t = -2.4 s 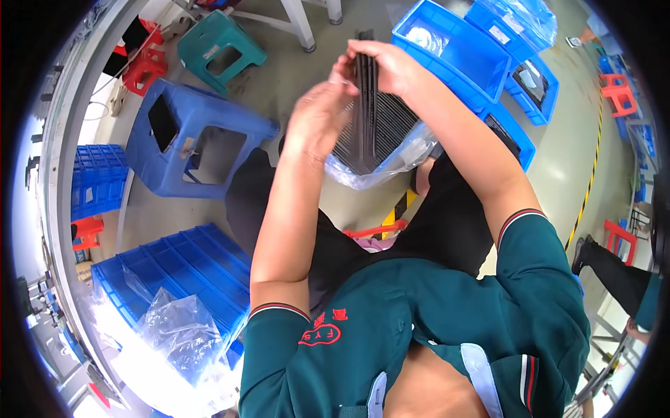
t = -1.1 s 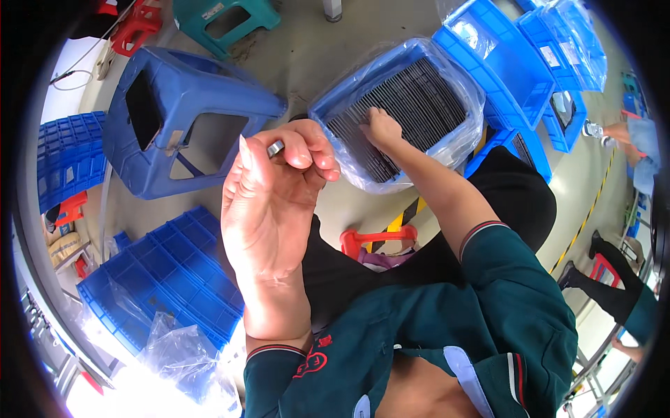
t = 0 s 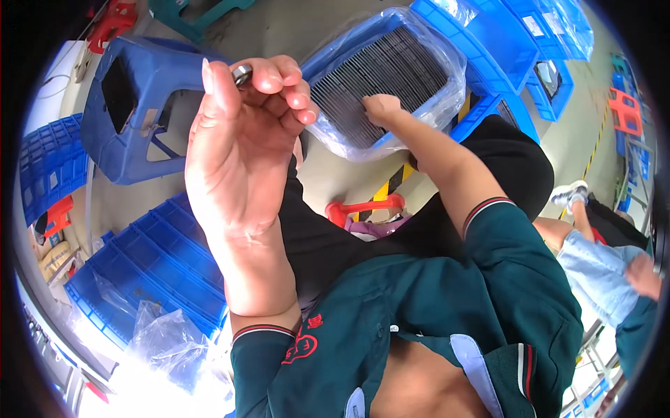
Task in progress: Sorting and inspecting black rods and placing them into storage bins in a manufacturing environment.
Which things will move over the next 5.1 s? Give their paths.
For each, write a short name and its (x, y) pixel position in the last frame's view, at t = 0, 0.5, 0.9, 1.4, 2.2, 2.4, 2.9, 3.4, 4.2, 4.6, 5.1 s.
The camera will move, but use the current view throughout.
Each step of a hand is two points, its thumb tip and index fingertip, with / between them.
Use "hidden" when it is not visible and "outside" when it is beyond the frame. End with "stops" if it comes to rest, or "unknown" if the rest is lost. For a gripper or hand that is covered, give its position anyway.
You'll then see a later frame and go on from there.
small metal tool: (242, 74) (349, 40) (406, 53) (360, 51) (371, 47) (369, 48) (367, 51) (392, 48) (356, 27) (333, 8) (281, 16)
bunch of black rods: hidden hidden (510, 122) (510, 122) (498, 126) (489, 136) (469, 148) (496, 165) (514, 160) (551, 44) (411, 44)
left hand: (196, 75)/(268, 87) (324, 28)/(361, 60) (398, 38)/(408, 61) (353, 39)/(361, 56) (365, 37)/(373, 54) (363, 39)/(372, 56) (359, 40)/(372, 59) (382, 33)/(395, 57) (344, 15)/(365, 39) (317, 0)/(346, 18) (257, 13)/(300, 14)
right hand: (372, 107)/(371, 108) (488, 62)/(491, 59) (511, 157)/(510, 157) (490, 149)/(493, 148) (500, 144)/(501, 142) (492, 154)/(492, 153) (471, 168)/(471, 167) (498, 175)/(496, 174) (504, 163)/(504, 175) (532, 71)/(529, 81) (421, 87)/(427, 93)

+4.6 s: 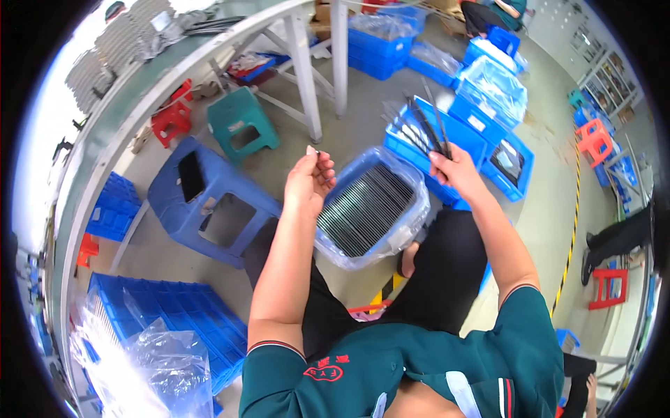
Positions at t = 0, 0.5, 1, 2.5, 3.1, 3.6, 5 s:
small metal tool: (317, 153) (295, 156) hidden hidden hidden hidden hidden
bunch of black rods: (431, 131) (351, 165) (358, 165) (438, 115) (359, 149) (350, 172) (444, 117)
bunch of black rods: hidden hidden hidden (400, 170) (352, 227) (310, 184) (359, 237)
left hand: (310, 149)/(324, 157) (285, 153)/(303, 155) (303, 149)/(317, 157) (379, 200)/(378, 215) (373, 193)/(373, 209) (290, 156)/(306, 161) (378, 201)/(383, 218)
right hand: (433, 156)/(435, 163) (363, 189)/(369, 192) (362, 188)/(370, 194) (423, 115)/(423, 129) (361, 171)/(367, 177) (360, 194)/(366, 195) (427, 112)/(426, 127)

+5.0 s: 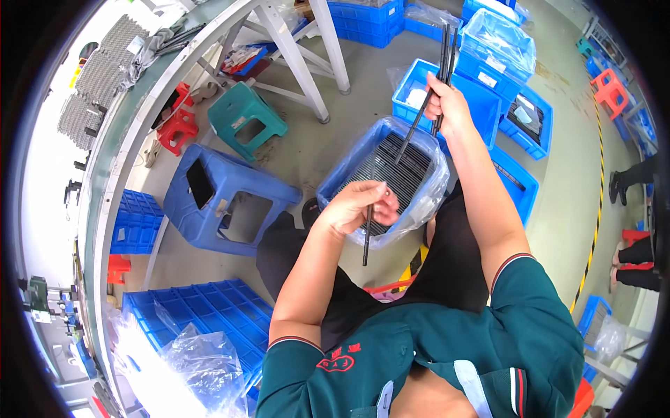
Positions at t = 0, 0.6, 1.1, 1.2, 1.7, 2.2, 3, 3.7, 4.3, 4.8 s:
bunch of black rods: (444, 78) (356, 132) (362, 148) (361, 149) (365, 159) (374, 108) (381, 121) (364, 132) (365, 151) (374, 110)
bunch of black rods: (368, 222) (364, 205) (316, 174) (317, 173) (318, 172) (340, 174) (366, 193) (330, 177) (334, 177) (362, 192)
left hand: (383, 181)/(392, 198) (359, 163)/(371, 176) (292, 148)/(310, 149) (293, 148)/(311, 148) (305, 144)/(321, 149) (340, 148)/(353, 160) (365, 163)/(380, 176) (309, 149)/(327, 152) (326, 148)/(340, 153) (357, 152)/(366, 166)
right hand: (425, 76)/(426, 92) (362, 149)/(373, 155) (370, 170)/(378, 170) (369, 173)/(378, 172) (363, 172)/(373, 176) (369, 134)/(373, 137) (373, 127)/(381, 138) (371, 155)/(372, 156) (369, 168)/(367, 169) (369, 128)/(368, 137)

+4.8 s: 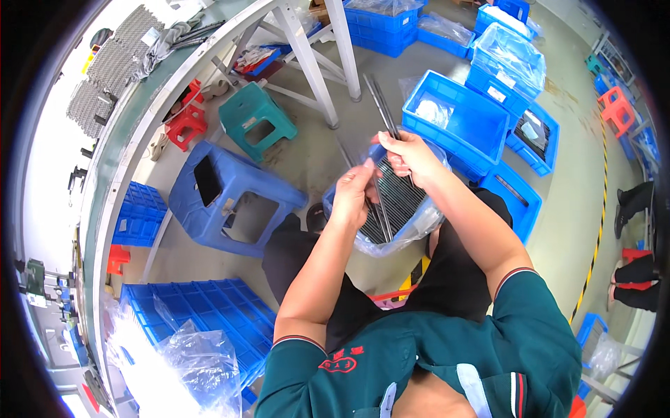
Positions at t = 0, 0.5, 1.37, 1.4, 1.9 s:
bunch of black rods: (387, 120) (435, 87) (357, 135) (358, 135) (369, 157)
bunch of black rods: (371, 201) (381, 210) (375, 209) (372, 206) (321, 182)
left hand: (368, 161)/(376, 175) (392, 181)/(393, 199) (368, 167)/(378, 184) (362, 163)/(373, 180) (296, 154)/(310, 153)
right hand: (381, 137)/(379, 146) (424, 96)/(426, 107) (368, 154)/(373, 167) (371, 151)/(373, 164) (383, 177)/(379, 175)

